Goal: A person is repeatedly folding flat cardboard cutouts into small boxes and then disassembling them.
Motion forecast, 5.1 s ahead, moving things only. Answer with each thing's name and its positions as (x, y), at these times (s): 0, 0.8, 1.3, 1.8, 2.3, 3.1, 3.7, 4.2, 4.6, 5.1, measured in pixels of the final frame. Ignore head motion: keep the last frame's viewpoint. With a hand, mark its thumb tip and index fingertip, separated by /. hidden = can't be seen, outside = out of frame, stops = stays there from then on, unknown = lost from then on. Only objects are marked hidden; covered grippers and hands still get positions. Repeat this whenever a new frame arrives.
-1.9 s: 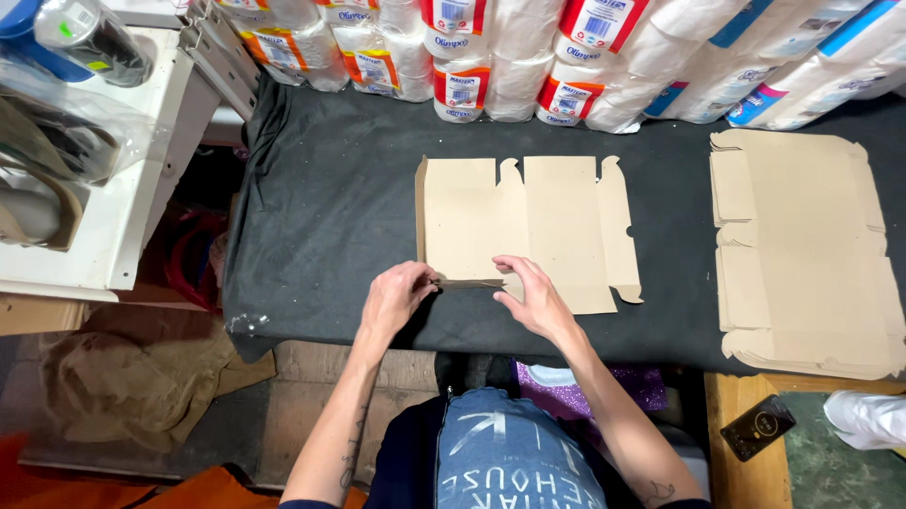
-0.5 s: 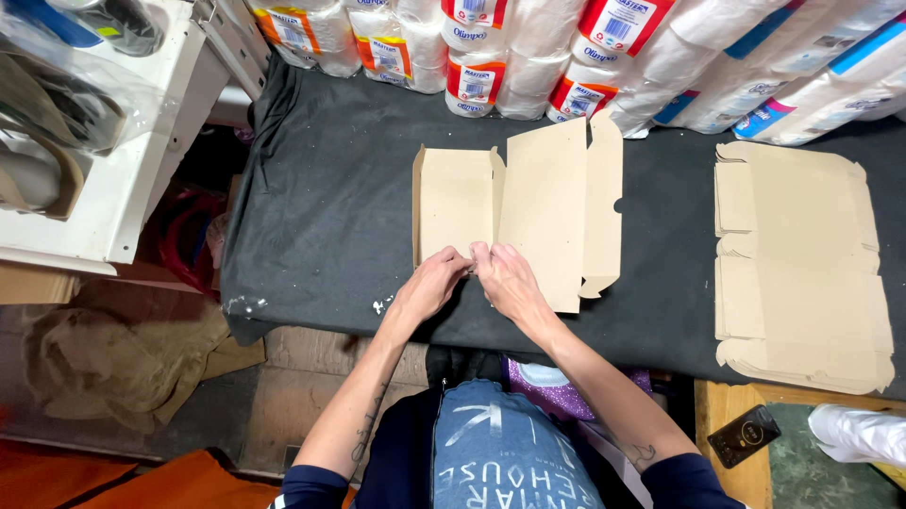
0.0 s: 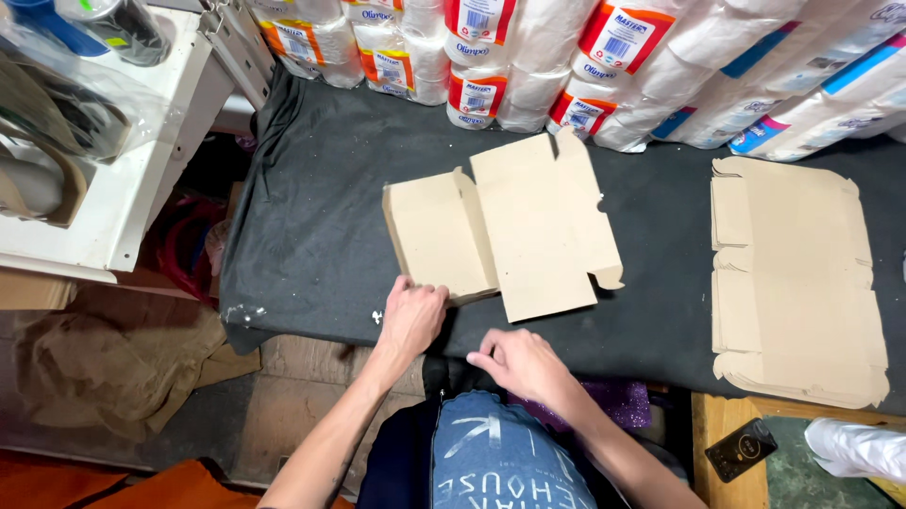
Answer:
brown cardboard box cutout: (498, 232) (427, 248) (434, 240) (438, 238) (438, 240) (436, 241) (431, 241) stops
left hand: (441, 308)/(439, 305) (436, 369)/(446, 337) (472, 334)/(471, 327) (482, 305)/(474, 307) (482, 298)/(474, 305) (474, 311)/(481, 315) (476, 313)/(485, 313) (467, 320)/(475, 305) (442, 317)/(435, 311) (440, 318)/(437, 321)
right hand: (475, 350)/(485, 345) (539, 253)/(531, 238) (525, 342)/(522, 342) (529, 323)/(528, 321) (535, 332)/(531, 330) (520, 320)/(513, 313) (514, 323)/(512, 316) (499, 322)/(500, 305) (478, 330)/(473, 316) (470, 304)/(473, 307)

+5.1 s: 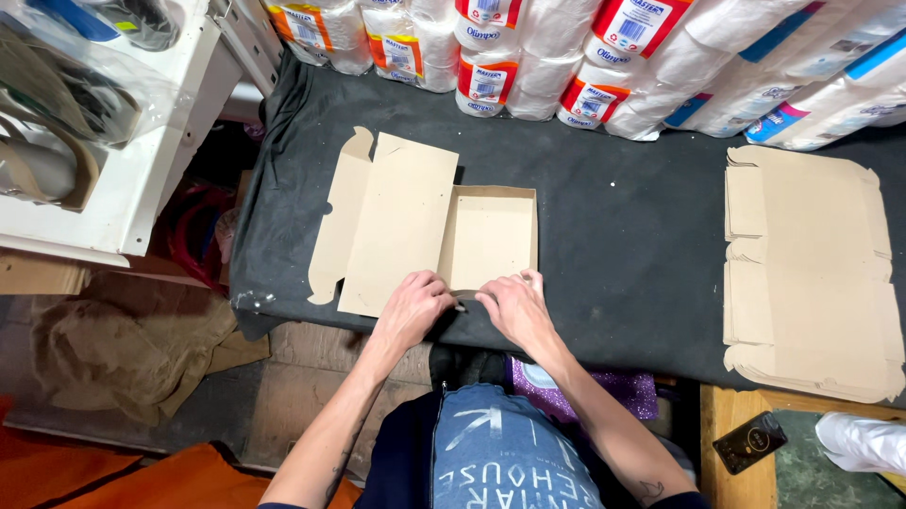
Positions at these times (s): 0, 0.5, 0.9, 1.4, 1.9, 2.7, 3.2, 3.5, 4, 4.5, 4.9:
brown cardboard box cutout: (436, 233) (440, 233) (449, 229) (452, 230) (497, 241) (484, 231) (488, 229) stops
left hand: (449, 309)/(445, 311) (452, 296)/(449, 297) (452, 298)/(464, 295) (449, 310)/(461, 284) (433, 318)/(433, 313) (390, 312)/(399, 300) (415, 290)/(422, 286) (415, 289)/(419, 285) (420, 291)/(425, 287) (418, 288)/(418, 286) (433, 294)/(437, 281)
right hand: (479, 295)/(481, 298) (482, 305)/(481, 302) (482, 305)/(475, 281) (485, 304)/(485, 304) (516, 308)/(496, 292) (471, 300)/(448, 284) (450, 293)/(446, 292) (448, 293)/(447, 290) (446, 298)/(445, 295) (449, 300)/(447, 299) (453, 300)/(445, 281)

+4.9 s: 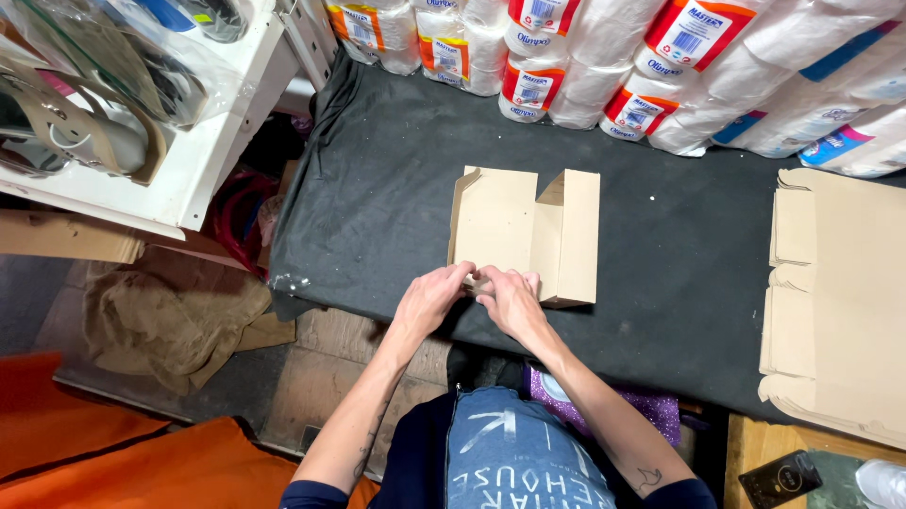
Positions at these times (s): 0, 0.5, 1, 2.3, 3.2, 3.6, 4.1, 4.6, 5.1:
brown cardboard box cutout: (527, 235) (528, 234) (538, 238) (548, 232) (542, 222) (540, 222) (542, 220) (545, 221) (568, 217)
left hand: (462, 292)/(467, 280) (467, 312)/(472, 272) (454, 281)/(455, 278) (542, 300)/(544, 300) (529, 292)/(544, 289) (524, 296)/(540, 290) (517, 299)/(537, 291) (489, 221)/(475, 196) (553, 258)/(558, 216)
right hand: (480, 300)/(474, 281) (484, 304)/(479, 304) (554, 320)/(551, 329) (585, 328)/(597, 322) (580, 306)/(588, 307) (570, 303)/(577, 306) (562, 302)/(568, 299) (570, 298)/(598, 264) (556, 267)/(595, 237)

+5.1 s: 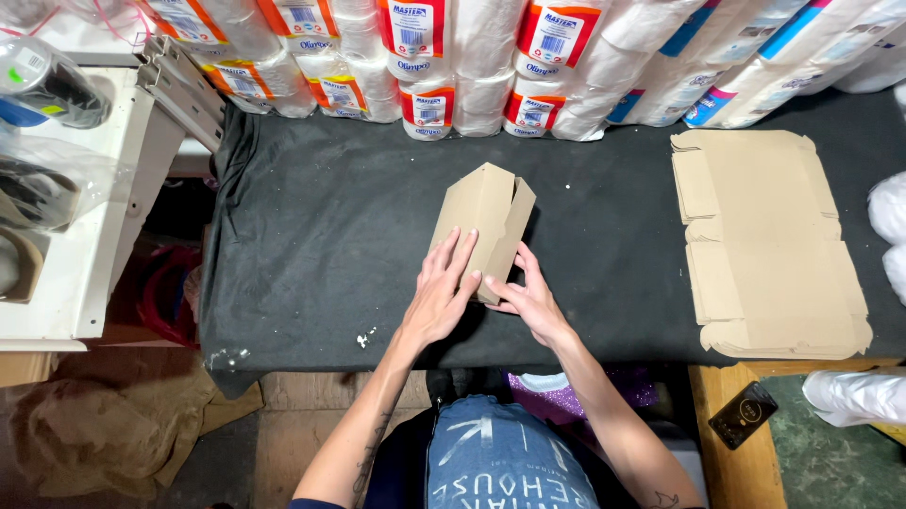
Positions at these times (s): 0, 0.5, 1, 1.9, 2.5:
brown cardboard box cutout: (483, 230) (486, 251) (483, 258) (478, 278) (531, 299)
left hand: (477, 274)/(473, 231) (464, 314)/(474, 261) (452, 307)/(468, 270) (451, 298)/(395, 228) (491, 320)/(513, 319)
right hand: (482, 282)/(516, 241) (508, 248)/(548, 199) (496, 268)/(533, 197) (507, 295)/(550, 219) (572, 340)/(584, 318)

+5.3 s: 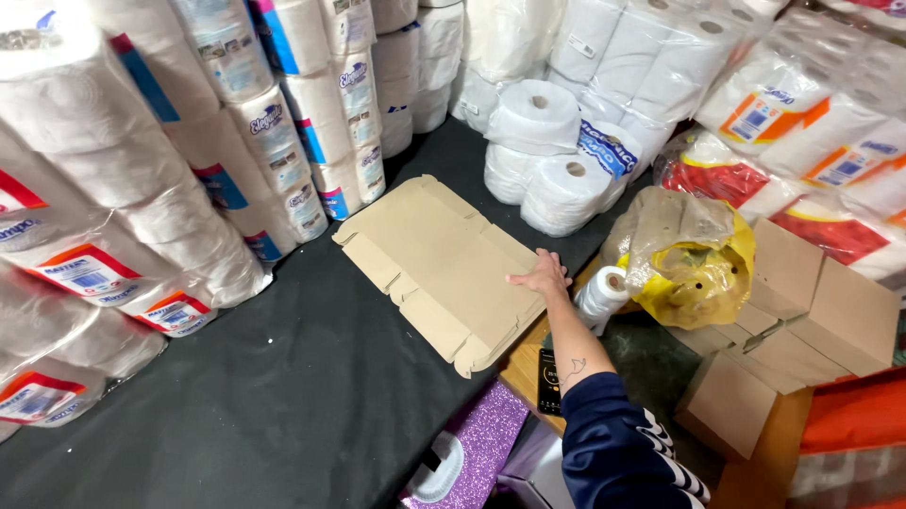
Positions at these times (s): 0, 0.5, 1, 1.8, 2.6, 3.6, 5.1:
brown cardboard box cutout: (444, 271) (445, 269) (392, 267) outside outside (203, 495) (202, 480)
right hand: (506, 281)/(536, 247) (511, 274)/(543, 247) (471, 241)/(474, 225) outside (350, 476)/(341, 492) outside (290, 502)/(282, 499)

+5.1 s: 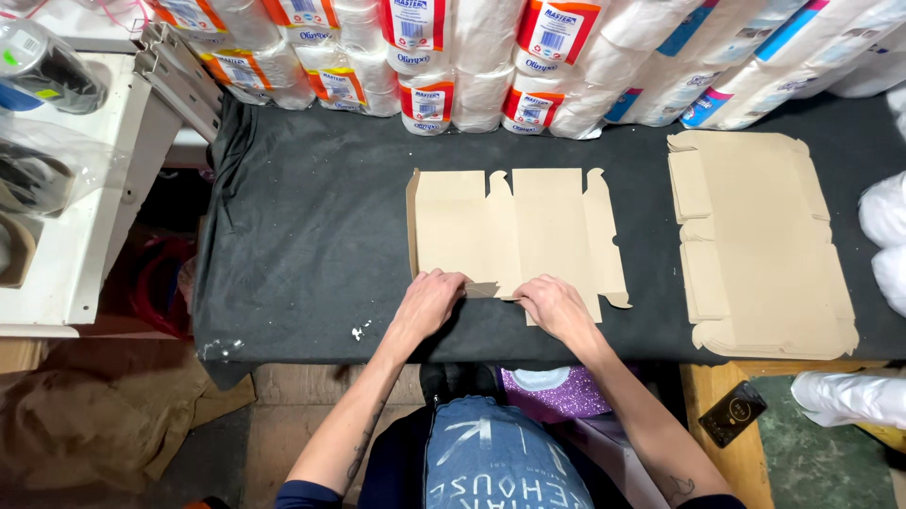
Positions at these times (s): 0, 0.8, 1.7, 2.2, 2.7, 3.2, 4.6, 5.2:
brown cardboard box cutout: (515, 240) (510, 231) (464, 218) (425, 231) (441, 232) stops
left hand: (464, 292)/(465, 290) (466, 297)/(463, 288) (397, 325)/(412, 303) (501, 317)/(499, 298) (471, 317)/(477, 308) (476, 290)/(457, 287) (482, 308)/(478, 298) (441, 301)/(436, 297)
right hand: (522, 302)/(517, 295) (485, 293)/(478, 269) (512, 269)/(508, 246) (516, 321)/(499, 295) (519, 336)/(523, 326) (512, 310)/(515, 286) (517, 304)/(513, 294) (482, 300)/(495, 304)

